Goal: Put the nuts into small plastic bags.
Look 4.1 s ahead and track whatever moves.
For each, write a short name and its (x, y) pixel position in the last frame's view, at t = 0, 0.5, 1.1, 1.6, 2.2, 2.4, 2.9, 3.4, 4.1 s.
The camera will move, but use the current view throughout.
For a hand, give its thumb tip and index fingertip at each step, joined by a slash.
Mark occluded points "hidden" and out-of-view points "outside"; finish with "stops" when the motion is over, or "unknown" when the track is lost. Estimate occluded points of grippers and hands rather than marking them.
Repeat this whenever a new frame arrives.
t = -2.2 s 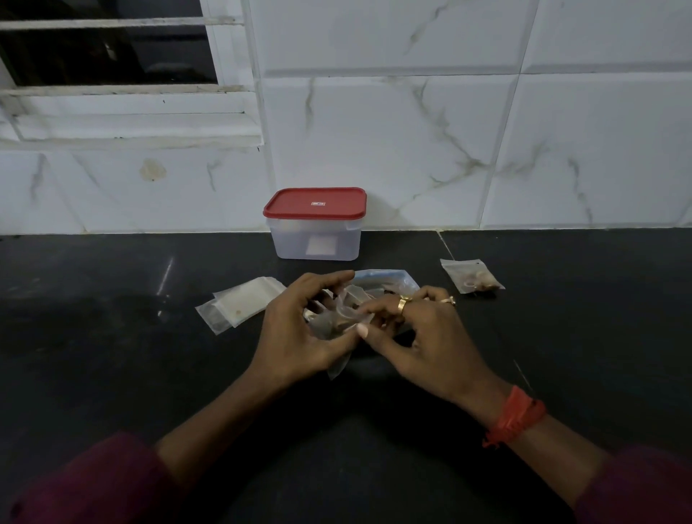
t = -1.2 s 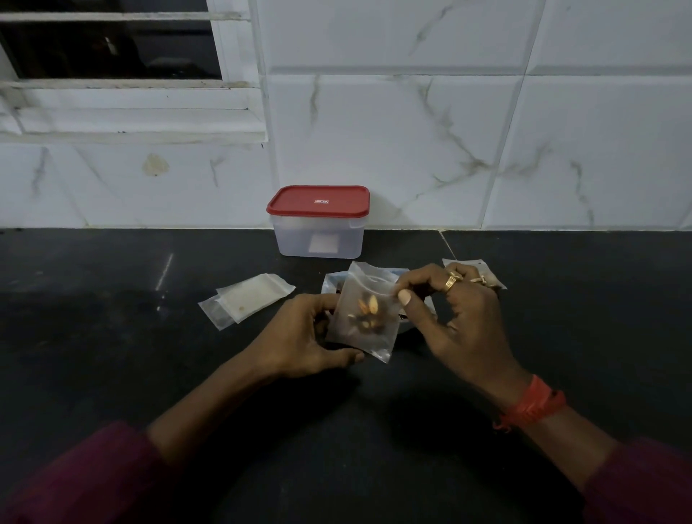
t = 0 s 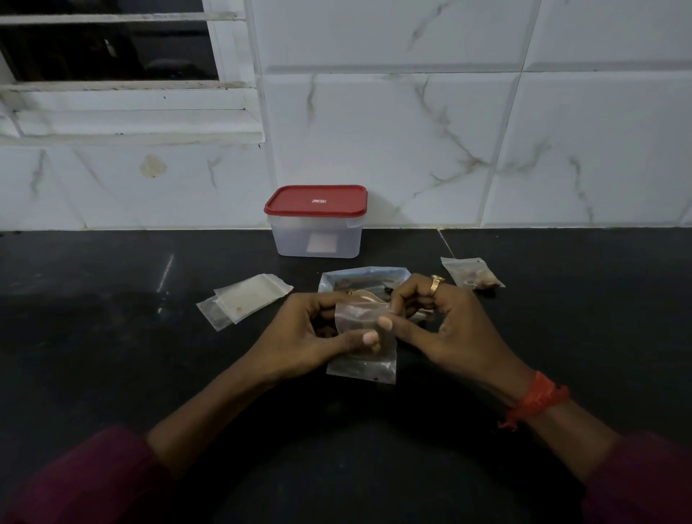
left hand: (368, 337)/(373, 308) (370, 336)/(375, 326) (376, 351)/(381, 336) (372, 354)/(378, 332) (370, 365)/(380, 328) (371, 346)/(377, 309) (363, 312)/(367, 311) stops
right hand: (381, 318)/(391, 313) (377, 311)/(387, 306) (376, 319)/(390, 314) (377, 318)/(390, 314) (388, 306)/(398, 302) (388, 305)/(399, 301) (371, 321)/(371, 300) (375, 317)/(372, 307) (376, 315)/(372, 313)

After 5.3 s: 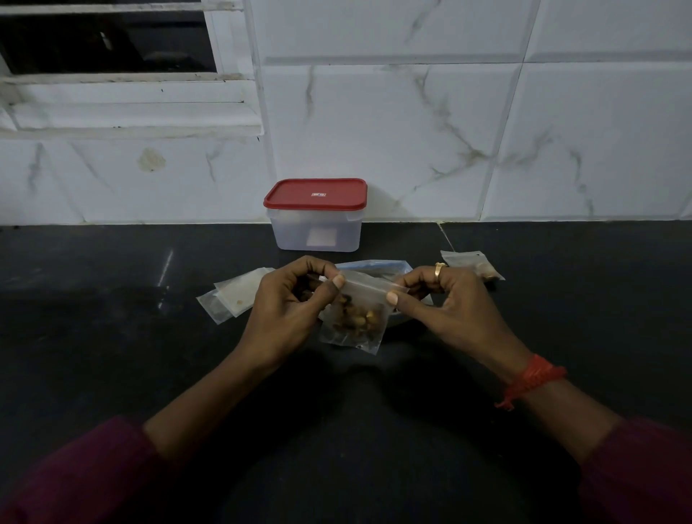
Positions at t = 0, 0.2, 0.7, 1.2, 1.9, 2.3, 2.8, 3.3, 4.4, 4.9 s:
small clear zip bag: (357, 313) (360, 314) (371, 279) (447, 255) (445, 268) (445, 262) stops
small clear zip bag: (242, 291) (242, 291) (242, 291) (242, 291) (242, 291) (265, 280) (264, 266) (357, 295) (380, 278) (357, 282)
left hand: (339, 279)/(342, 278) (340, 282)/(344, 283) (329, 275)/(333, 257) (335, 290)/(328, 254) (274, 259)/(263, 240) (277, 291)/(262, 272) (271, 267)/(267, 257) (344, 296)/(352, 288) (363, 307)/(364, 293) (358, 308)/(358, 304)
right hand: (388, 296)/(391, 290) (396, 296)/(399, 293) (390, 301)/(390, 284) (456, 266)/(460, 257) (462, 265)/(459, 246) (393, 307)/(382, 285) (385, 315)/(373, 291) (382, 298)/(374, 280) (372, 313)/(380, 288) (383, 304)/(381, 299)

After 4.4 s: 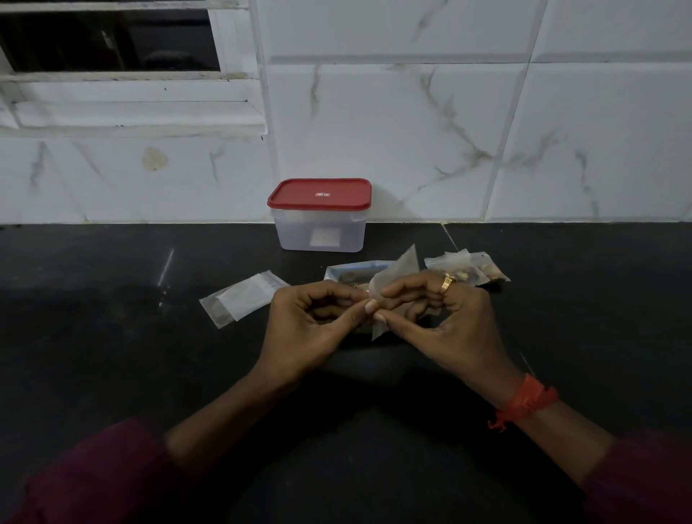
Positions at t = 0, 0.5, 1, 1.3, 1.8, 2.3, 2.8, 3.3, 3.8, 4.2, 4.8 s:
small clear zip bag: (396, 281) (371, 283) (371, 299) (382, 281) (381, 287) (367, 298) (361, 320) (329, 287) (322, 285) (326, 286) (320, 285)
small wooden spoon: (391, 299) (391, 299) (391, 299) (391, 299) (391, 299) (391, 299) (389, 300) (388, 300) (380, 293) (382, 285) (389, 297)
left hand: (370, 309)/(370, 294) (365, 309)/(365, 305) (371, 311)/(370, 307) (362, 299)/(360, 287) (347, 289)/(351, 270) (382, 320)/(356, 246) (383, 345)/(373, 285) (354, 305)/(327, 257) (341, 301)/(319, 252) (344, 305)/(324, 255) (337, 295)/(320, 254)
right hand: (379, 314)/(387, 290) (390, 305)/(388, 300) (384, 299)/(381, 294) (416, 290)/(399, 290) (399, 301)/(398, 279) (389, 321)/(391, 282) (381, 324)/(373, 301) (415, 303)/(420, 282) (398, 303)/(394, 282) (396, 288)/(388, 273) (408, 287)/(398, 286)

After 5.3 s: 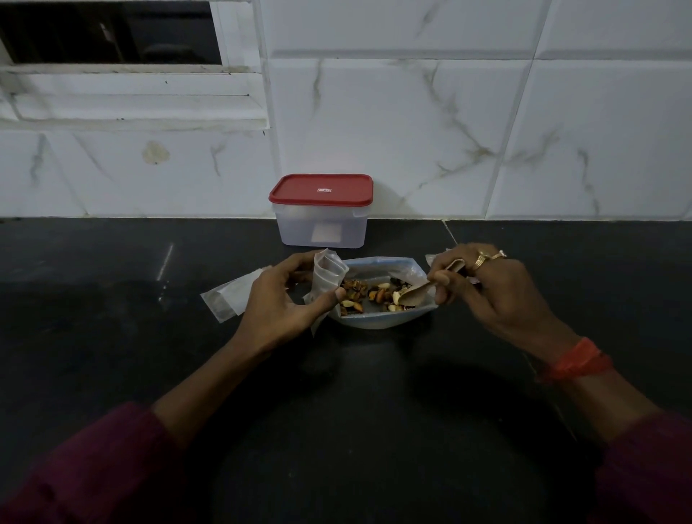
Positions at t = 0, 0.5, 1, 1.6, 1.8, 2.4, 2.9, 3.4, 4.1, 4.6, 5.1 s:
small wooden spoon: (425, 285) (414, 274) (405, 283) (394, 275) (391, 275) (389, 276) (395, 288) (390, 294) (385, 267) (376, 267) (379, 295)
left hand: (344, 291)/(328, 250) (345, 293)/(330, 253) (344, 293)/(330, 252) (351, 309)/(333, 256) (351, 308)/(332, 256) (352, 307)/(331, 256) (349, 306)/(331, 256) (350, 305)/(332, 255) (352, 305)/(331, 256) (346, 300)/(328, 255) (329, 283)/(311, 247)
right hand: (436, 271)/(428, 270) (429, 264)/(414, 267) (417, 270)/(405, 273) (418, 286)/(409, 272) (419, 281)/(409, 270) (410, 281)/(399, 270) (409, 281)/(397, 274) (407, 287)/(395, 281) (421, 264)/(411, 257) (403, 277)/(402, 240) (403, 288)/(394, 279)

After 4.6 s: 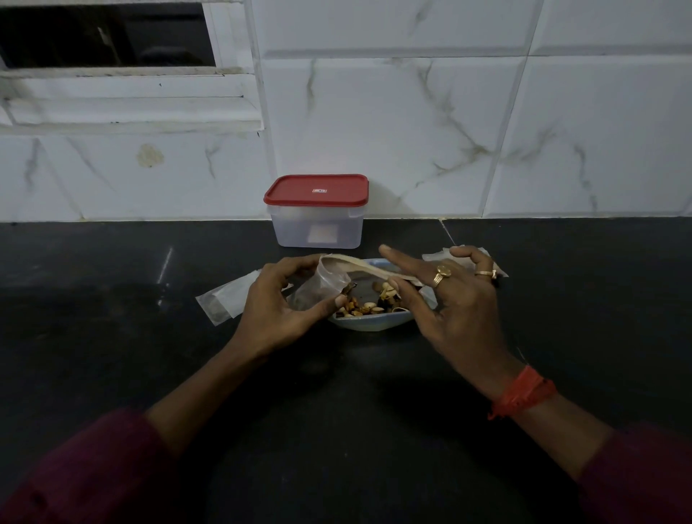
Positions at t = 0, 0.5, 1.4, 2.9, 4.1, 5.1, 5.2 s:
small wooden spoon: (369, 268) (373, 296) (388, 285) (358, 274) (385, 289) (400, 273) (404, 275)
left hand: (340, 301)/(323, 256) (323, 284)/(305, 248) (333, 290)/(314, 251) (341, 294)/(319, 255) (327, 281)/(308, 251) stops
right hand: (396, 277)/(394, 240) (397, 288)/(388, 280) (408, 280)/(401, 270) (383, 296)/(376, 271) (405, 289)/(394, 278) (422, 279)/(419, 264) (420, 284)/(416, 269)

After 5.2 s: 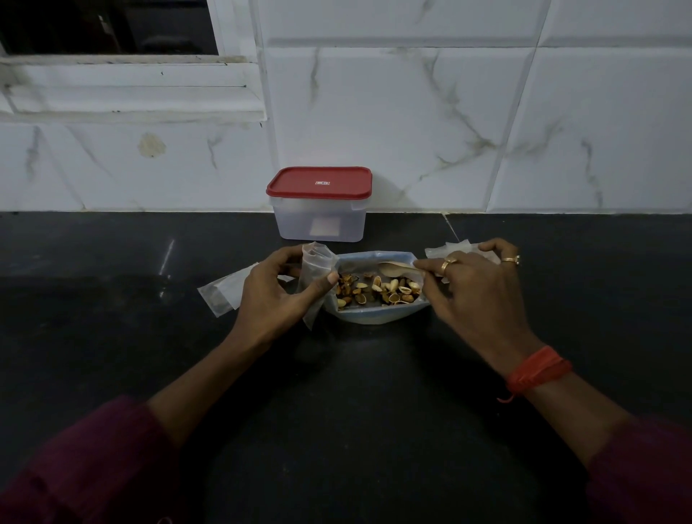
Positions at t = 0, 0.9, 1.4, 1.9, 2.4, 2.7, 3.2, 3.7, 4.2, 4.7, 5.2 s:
small wooden spoon: (407, 269) (374, 300) (383, 287) (383, 255) (367, 273) (357, 270) (378, 255) (385, 271) (371, 270) (376, 279) (372, 276)
left hand: (332, 274)/(311, 244) (334, 277)/(315, 246) (336, 280)/(315, 246) (342, 286)/(320, 248) (345, 288)/(325, 248) (346, 287)/(323, 248) (343, 285)/(321, 247) (343, 282)/(318, 247) stops
right hand: (423, 277)/(420, 263) (394, 298)/(384, 292) (411, 279)/(399, 277) (422, 258)/(411, 246) (387, 283)/(392, 232) (388, 285)/(381, 250) (403, 261)/(396, 238) (405, 284)/(395, 269) (401, 288)/(384, 269) (406, 279)/(386, 267) (397, 280)/(385, 268)

